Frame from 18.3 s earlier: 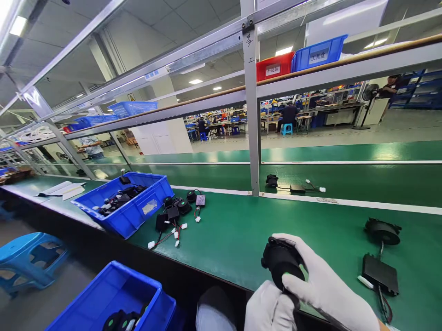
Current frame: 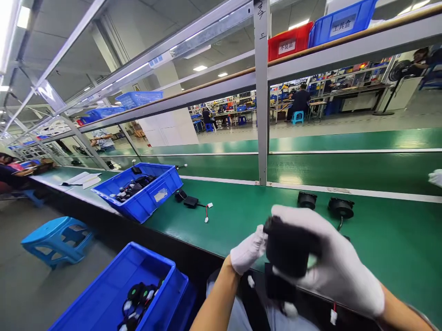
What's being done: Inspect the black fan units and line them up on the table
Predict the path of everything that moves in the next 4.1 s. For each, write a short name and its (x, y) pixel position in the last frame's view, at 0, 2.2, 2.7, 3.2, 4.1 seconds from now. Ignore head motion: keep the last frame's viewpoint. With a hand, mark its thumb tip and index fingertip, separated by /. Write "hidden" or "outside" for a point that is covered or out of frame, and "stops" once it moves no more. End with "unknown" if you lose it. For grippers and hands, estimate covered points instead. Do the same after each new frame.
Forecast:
black fan unit with cable and driver box: (290, 246) (297, 199) stops
black fan unit with cable and driver box: (180, 196) (204, 200) (277, 257) (294, 271) (260, 285)
left hand: (275, 230)/(283, 241) (206, 208)/(214, 215) (275, 267)/(290, 277) (282, 279)/(290, 290) (264, 256)/(275, 261)
right hand: (270, 254)/(270, 219) (266, 223)/(264, 208) (277, 238)/(267, 241) (295, 292)/(283, 242) (277, 310)/(275, 265)

